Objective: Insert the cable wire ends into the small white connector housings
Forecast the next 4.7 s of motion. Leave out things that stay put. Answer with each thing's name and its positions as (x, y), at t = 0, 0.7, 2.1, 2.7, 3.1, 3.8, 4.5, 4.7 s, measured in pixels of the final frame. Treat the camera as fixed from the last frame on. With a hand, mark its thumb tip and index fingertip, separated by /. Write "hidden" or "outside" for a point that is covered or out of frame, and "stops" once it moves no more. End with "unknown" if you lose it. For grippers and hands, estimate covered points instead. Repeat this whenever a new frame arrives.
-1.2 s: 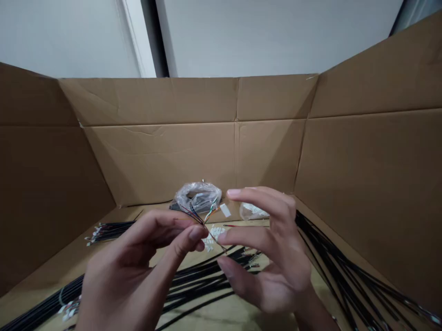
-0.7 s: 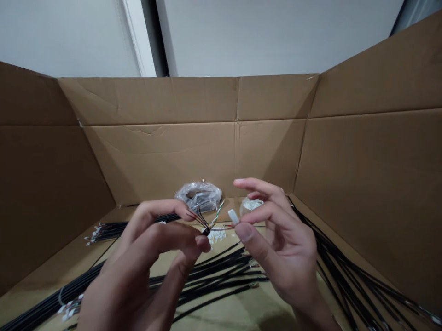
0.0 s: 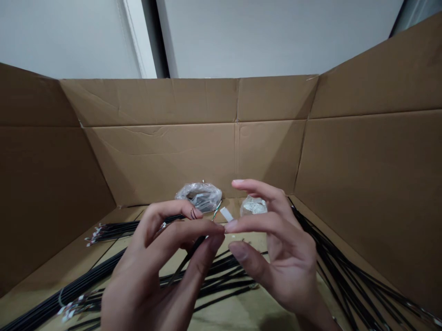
small white connector housing: (227, 214) (227, 213) (234, 214) (226, 209) (232, 215) (231, 215) (229, 223) (229, 223)
left hand: (203, 231)/(221, 236) (205, 231)/(221, 241) (214, 226)/(232, 225) (209, 218)/(227, 224) (219, 224)/(234, 230) (221, 223)/(232, 227) (217, 220)/(224, 225) (217, 219)/(224, 226)
right hand: (224, 239)/(224, 234) (223, 233)/(225, 230) (231, 226)/(236, 242) (218, 231)/(224, 235) (232, 216)/(234, 220) (227, 218)/(231, 222) (224, 224)/(228, 227) (222, 222)/(226, 228)

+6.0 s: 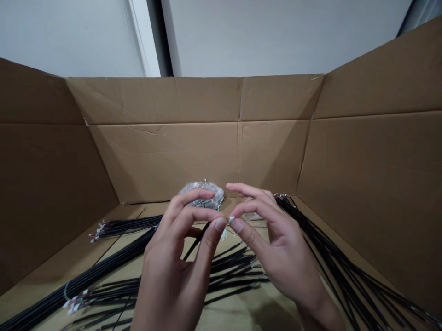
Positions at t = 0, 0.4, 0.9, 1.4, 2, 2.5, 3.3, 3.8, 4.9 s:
black cable with colored wire ends: (198, 239) (198, 239) (198, 239) (197, 240) (196, 239) (195, 239) (206, 232) (203, 234) (219, 224)
small white connector housing: (231, 220) (233, 220) (233, 220) (233, 221) (232, 221) (231, 221) (238, 224) (235, 222) (246, 213)
left hand: (220, 219)/(225, 225) (219, 218)/(226, 227) (219, 221)/(228, 231) (216, 222)/(226, 231) (214, 222)/(224, 228) (215, 217)/(225, 227) (225, 226)/(231, 239) (221, 218)/(230, 233) (219, 218)/(222, 226)
right hand: (227, 217)/(229, 227) (233, 222)/(231, 225) (231, 219)/(232, 226) (232, 220)/(233, 228) (233, 219)/(230, 228) (231, 221)/(229, 227) (235, 216)/(237, 229) (234, 220)/(237, 228) (244, 209)/(245, 217)

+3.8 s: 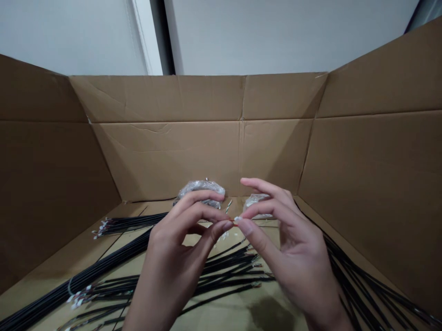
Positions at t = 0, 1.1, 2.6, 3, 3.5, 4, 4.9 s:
black cable with colored wire ends: (206, 232) (221, 221) (211, 246) (211, 239) (218, 233) (216, 234) (212, 234)
small white connector housing: (238, 220) (249, 212) (245, 219) (246, 209) (249, 206) (248, 208) (244, 211)
left hand: (224, 216)/(232, 231) (222, 215)/(225, 224) (233, 222)/(239, 234) (228, 216)/(239, 220) (226, 218)/(244, 217) (229, 217)/(244, 220) (228, 216)/(235, 221)
right hand: (237, 218)/(240, 226) (247, 207)/(248, 215) (242, 218)/(242, 221) (243, 210)/(245, 221) (247, 203)/(249, 212) (243, 203)/(246, 212) (240, 205)/(244, 211)

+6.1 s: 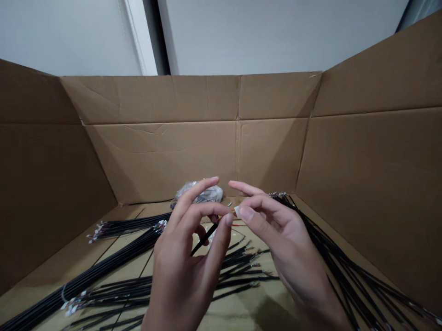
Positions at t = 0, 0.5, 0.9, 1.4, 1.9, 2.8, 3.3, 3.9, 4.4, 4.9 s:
right hand: (236, 205)/(235, 219) (236, 207)/(236, 221) (236, 208)/(238, 223) (236, 207)/(237, 226) (235, 209)/(236, 224) (234, 209)/(237, 225) (236, 211)/(236, 225) stops

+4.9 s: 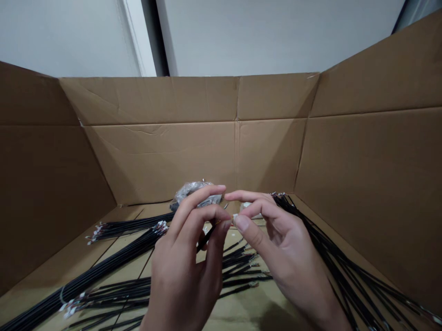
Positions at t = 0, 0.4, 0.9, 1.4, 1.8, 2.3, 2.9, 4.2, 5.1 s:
black cable with colored wire ends: (206, 238) (206, 238) (207, 239) (217, 237) (220, 234) (221, 242) (220, 247) (228, 241) (232, 239)
small white connector housing: (235, 219) (236, 219) (237, 220) (247, 221) (246, 220) (245, 218) (247, 215) (252, 211) (261, 205)
left hand: (220, 215)/(230, 222) (217, 217)/(228, 223) (219, 218)/(229, 222) (229, 224)/(246, 233) (234, 226)/(243, 237) (239, 225)/(246, 234) (236, 226)/(245, 237) (196, 224)/(157, 308) (243, 226)/(253, 232)
right hand: (233, 212)/(234, 229) (234, 214)/(235, 229) (235, 214)/(237, 232) (250, 218)/(249, 228) (246, 210)/(246, 225) (248, 209)/(250, 227) (248, 204)/(245, 220) (251, 199)/(249, 214) (257, 193)/(255, 206)

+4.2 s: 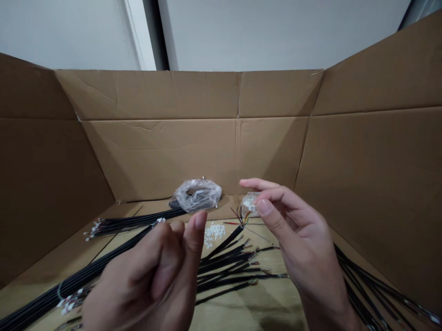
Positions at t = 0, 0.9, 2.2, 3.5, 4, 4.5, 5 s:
black cable with colored wire ends: (229, 239) (233, 237) (212, 236) (207, 237) (206, 237) (204, 241) (203, 241)
small white connector housing: (253, 208) (263, 202) (246, 209) (242, 212) stops
left hand: (195, 221)/(152, 308) (244, 224)/(254, 229) (230, 218)/(235, 220) (228, 222)/(230, 225) (225, 218)/(231, 220) (227, 217)/(232, 221) (227, 212)/(232, 219)
right hand: (253, 196)/(250, 211) (259, 190)/(256, 204) (240, 206)/(246, 214) (236, 208)/(242, 218) (237, 207)/(242, 215) (236, 207)/(240, 216) (235, 208)/(241, 218)

